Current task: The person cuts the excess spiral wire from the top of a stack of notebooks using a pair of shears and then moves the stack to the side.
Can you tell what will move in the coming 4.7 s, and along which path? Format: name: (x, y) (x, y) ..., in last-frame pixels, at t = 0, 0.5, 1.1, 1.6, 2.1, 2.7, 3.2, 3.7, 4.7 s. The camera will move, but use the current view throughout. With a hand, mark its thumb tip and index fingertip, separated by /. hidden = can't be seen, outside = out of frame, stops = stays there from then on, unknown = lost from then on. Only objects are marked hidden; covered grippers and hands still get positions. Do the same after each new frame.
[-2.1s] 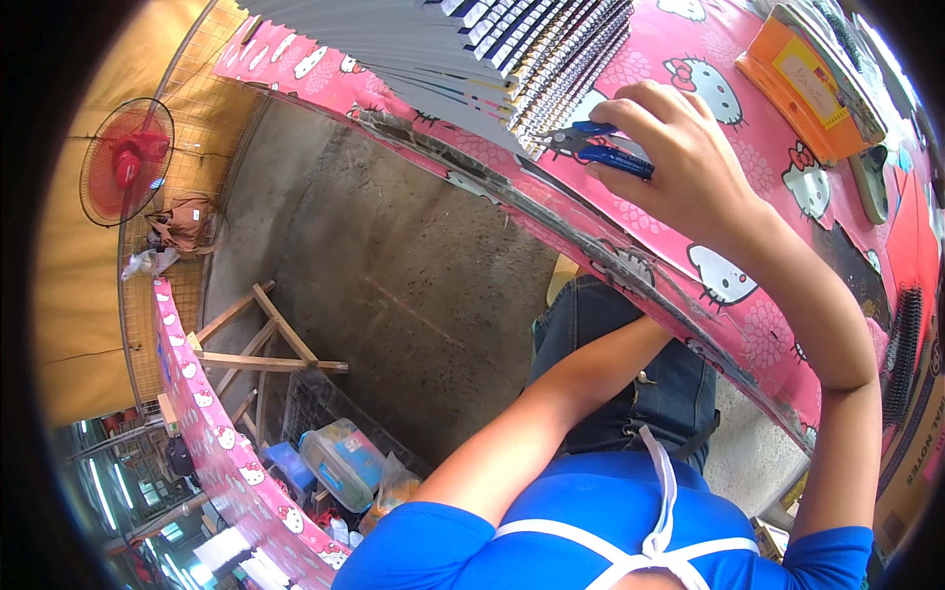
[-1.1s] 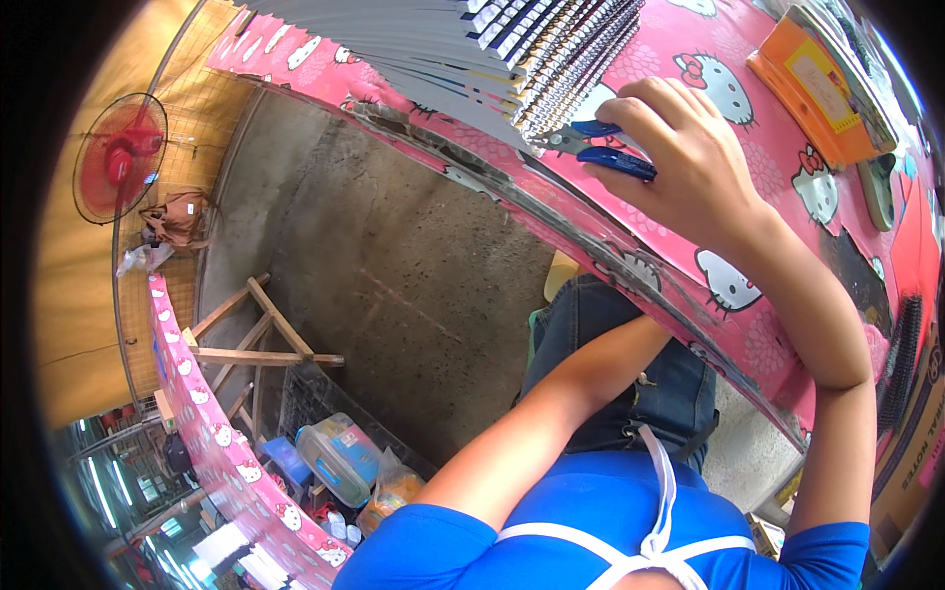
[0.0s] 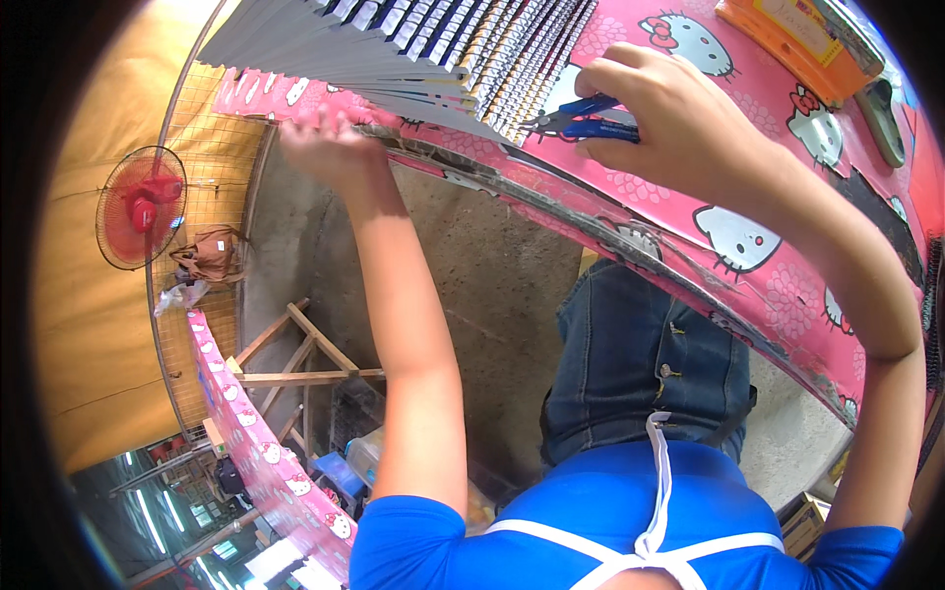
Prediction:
blue-handled wire cutters: (582, 119) (563, 124) (592, 138) (580, 136) (582, 131) (603, 147) (800, 114) stops
stack of colorful spiral notebooks: (443, 52) (443, 52) (443, 52) (443, 52) (443, 52) (443, 52) outside outside outside
left hand: (285, 129)/(304, 108) (319, 71)/(362, 45) (333, 63)/(362, 52) (330, 64)/(364, 49) (330, 67)/(369, 53) (333, 64)/(372, 53) (320, 86)/(356, 62) (347, 105)/(389, 82) (315, 67)/(405, 50)
right hand: (589, 143)/(588, 97) (576, 137)/(590, 119) (576, 132)/(586, 141) (595, 149)/(587, 112) (599, 147)/(593, 100) (575, 135)/(611, 130) (684, 137)/(718, 52) outside/(538, 9) outside/(568, 9)

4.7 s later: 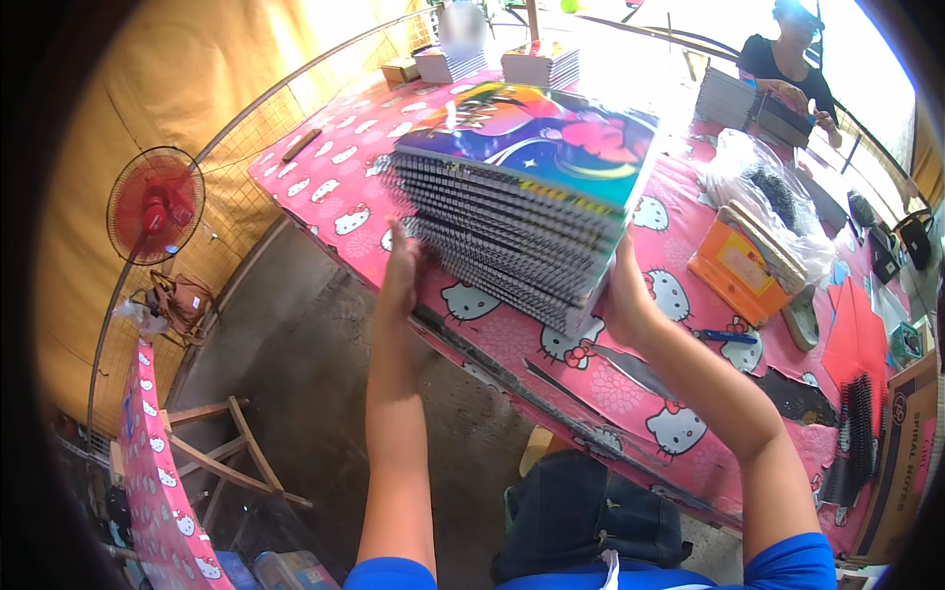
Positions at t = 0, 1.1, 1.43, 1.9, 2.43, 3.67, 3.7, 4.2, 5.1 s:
blue-handled wire cutters: (716, 338) (716, 338) (716, 338) (715, 348) (704, 293) (667, 249) (669, 250) (678, 258) (646, 276)
stack of colorful spiral notebooks: (517, 199) (534, 209) (551, 198) (561, 200) stops
left hand: (385, 222)/(454, 240) (347, 228)/(417, 230) (367, 176)/(429, 167) (410, 243)/(408, 210) (623, 279)/(589, 233) (606, 266)/(579, 253) (606, 266)/(580, 253) (518, 245)/(519, 239) (587, 273)/(555, 263)
right hand: (616, 230)/(583, 245) (666, 192)/(668, 173) (646, 228)/(663, 149) (694, 365)/(714, 312) (691, 315)/(699, 285) (641, 269)/(685, 230) (638, 270)/(684, 232) (641, 280)/(681, 234) (618, 296)/(665, 282)

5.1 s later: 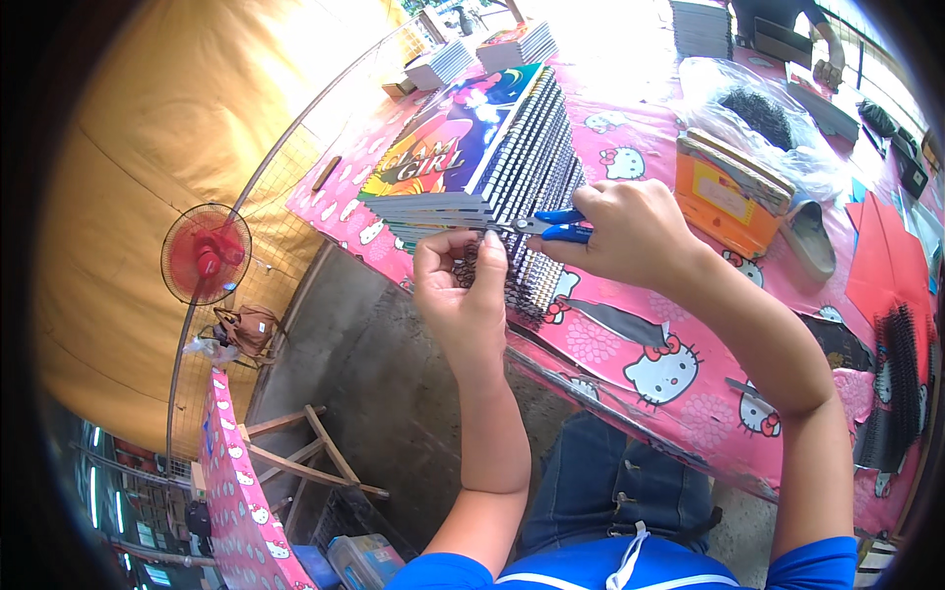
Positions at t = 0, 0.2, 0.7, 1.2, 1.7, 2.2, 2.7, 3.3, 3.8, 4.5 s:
blue-handled wire cutters: (557, 226) (581, 226) (574, 238) (583, 243) (583, 251) (575, 261) (584, 265) (579, 271) (586, 275) (573, 281)
bunch of black spiral wire offcuts: (465, 267) (464, 274) (476, 275) (473, 288) (483, 292) (483, 295) (488, 303) (505, 304) stops
left hand: (493, 236)/(469, 235) (494, 242)/(472, 239) (502, 250)/(473, 243) (496, 260)/(478, 253) (506, 270)/(478, 259) (504, 278)/(477, 266) (508, 284)/(481, 274) (529, 293)/(491, 278) (526, 296)/(487, 281) (526, 297)/(495, 286)
right hand: (547, 250)/(602, 228) (555, 242)/(610, 215) (559, 262)/(603, 222) (570, 267)/(603, 222) (575, 272)/(610, 241) (568, 284)/(600, 245) (573, 294)/(604, 251) (572, 290)/(605, 253) (576, 297)/(609, 258) (577, 310)/(608, 280)

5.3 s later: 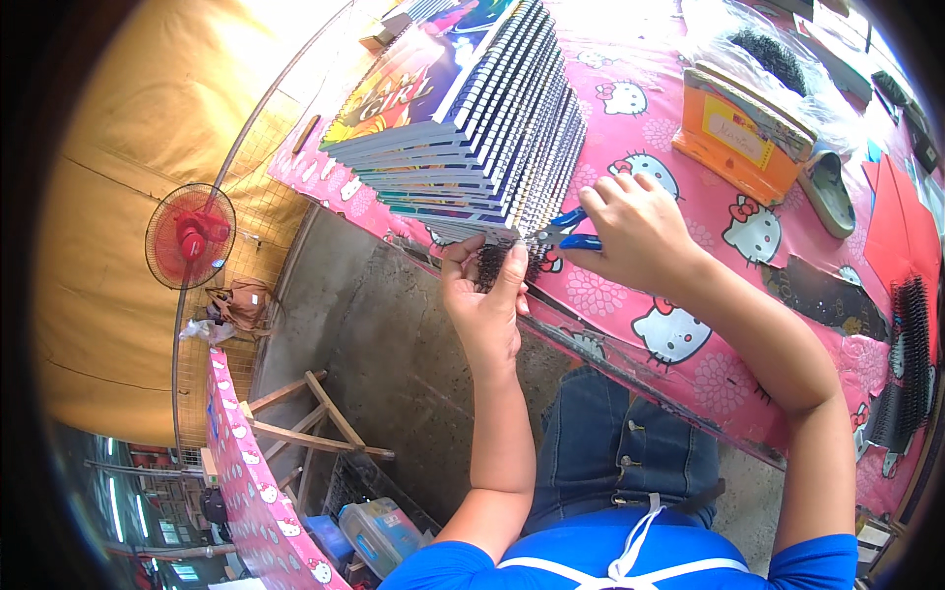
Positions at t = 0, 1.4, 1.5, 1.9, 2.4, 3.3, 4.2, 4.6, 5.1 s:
blue-handled wire cutters: (570, 232) (574, 241) (574, 250) (573, 248) (572, 251) (569, 252) (683, 227) (741, 247) (588, 147)
bunch of black spiral wire offcuts: (493, 263) (506, 271) (503, 271) (508, 274) (512, 272) (518, 270) (783, 78) hidden hidden
left hand: (515, 248)/(482, 237) (529, 257)/(500, 250) (527, 257)/(499, 251) (535, 260)/(506, 253) (535, 266)/(505, 255) (539, 266)/(513, 257) (805, 77)/(774, 53) (865, 164)/(834, 84) (565, 52)/(525, 72)
right hand: (558, 246)/(593, 207) (579, 264)/(603, 227) (579, 276)/(609, 245) (579, 269)/(613, 237) (572, 267)/(607, 241) (572, 275)/(604, 246) (683, 160)/(651, 216) (706, 221)/(681, 215) (579, 178)/(589, 146)

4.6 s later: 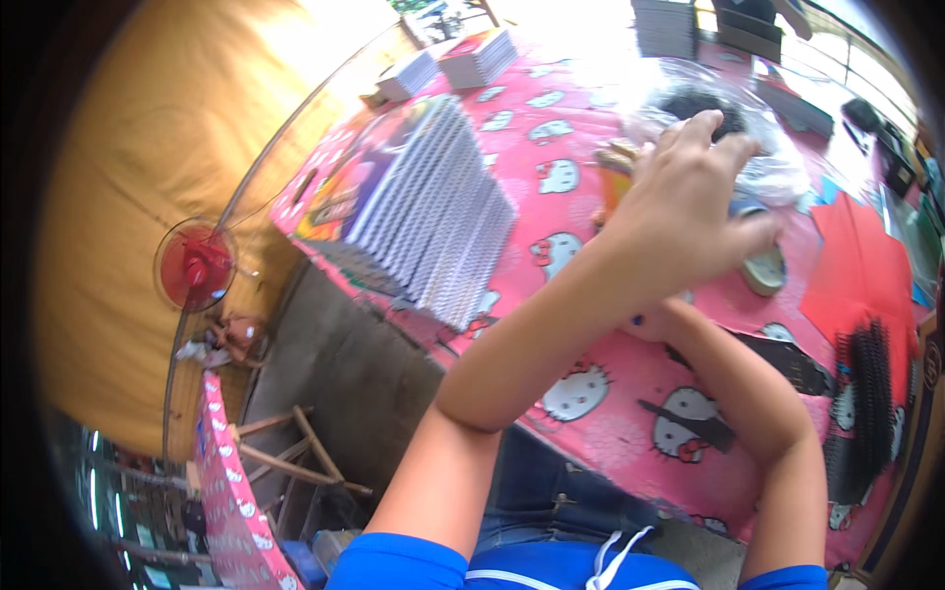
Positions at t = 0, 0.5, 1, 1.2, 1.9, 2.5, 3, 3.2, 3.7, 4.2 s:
blue-handled wire cutters: (638, 317) (458, 255) (424, 258) (436, 256) (442, 257) (446, 268) (438, 264) (436, 267) (444, 284) (447, 274)
left hand: (761, 219)/(730, 137) (433, 181)/(418, 192) (441, 188)/(409, 204) (443, 191)/(405, 206) (449, 192)/(414, 212) (453, 208)/(418, 214) (447, 199)/(408, 213) (451, 214)/(417, 212) (454, 212)/(413, 217) (456, 219)/(420, 221)
right hand: (598, 297)/(581, 292) (447, 282)/(464, 251) (421, 251)/(446, 263) (425, 270)/(452, 258) (445, 280)/(446, 233) (444, 289)/(448, 247) (431, 279)/(458, 268) (430, 284)/(462, 272) (434, 279)/(457, 279) (439, 295)/(469, 278)

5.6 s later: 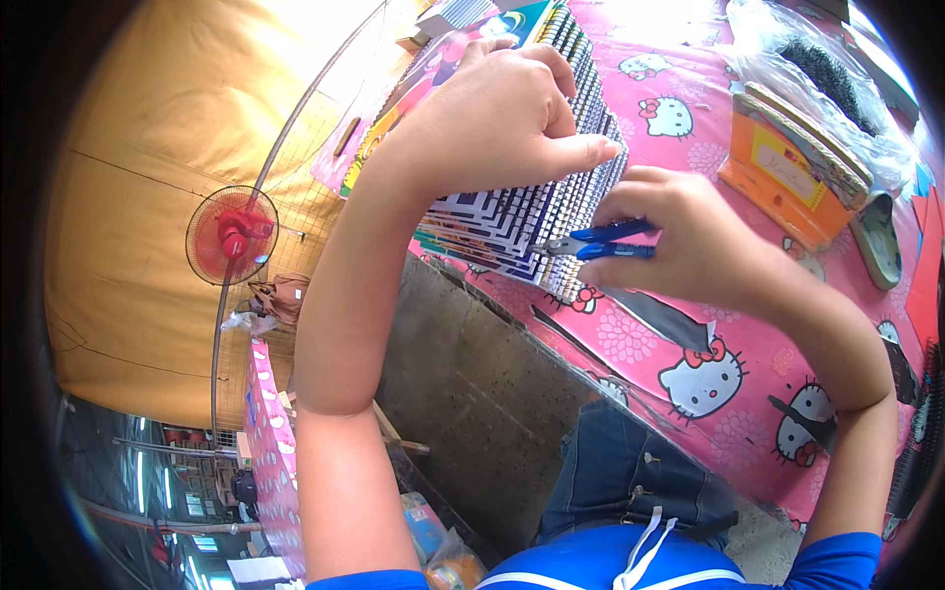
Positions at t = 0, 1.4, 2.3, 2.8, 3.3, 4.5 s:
blue-handled wire cutters: (596, 243) (605, 269) (600, 277) (621, 275) (595, 278) (614, 277)
left hand: (598, 159)/(535, 155) (607, 148)/(535, 143) (612, 149)/(552, 149) (592, 142)/(547, 148) (591, 142)/(547, 147) unknown
right hand: (592, 274)/(613, 236) (610, 297)/(625, 246) (596, 300)/(612, 251) (620, 304)/(626, 247) (597, 290)/(624, 270) (613, 302)/(628, 262)

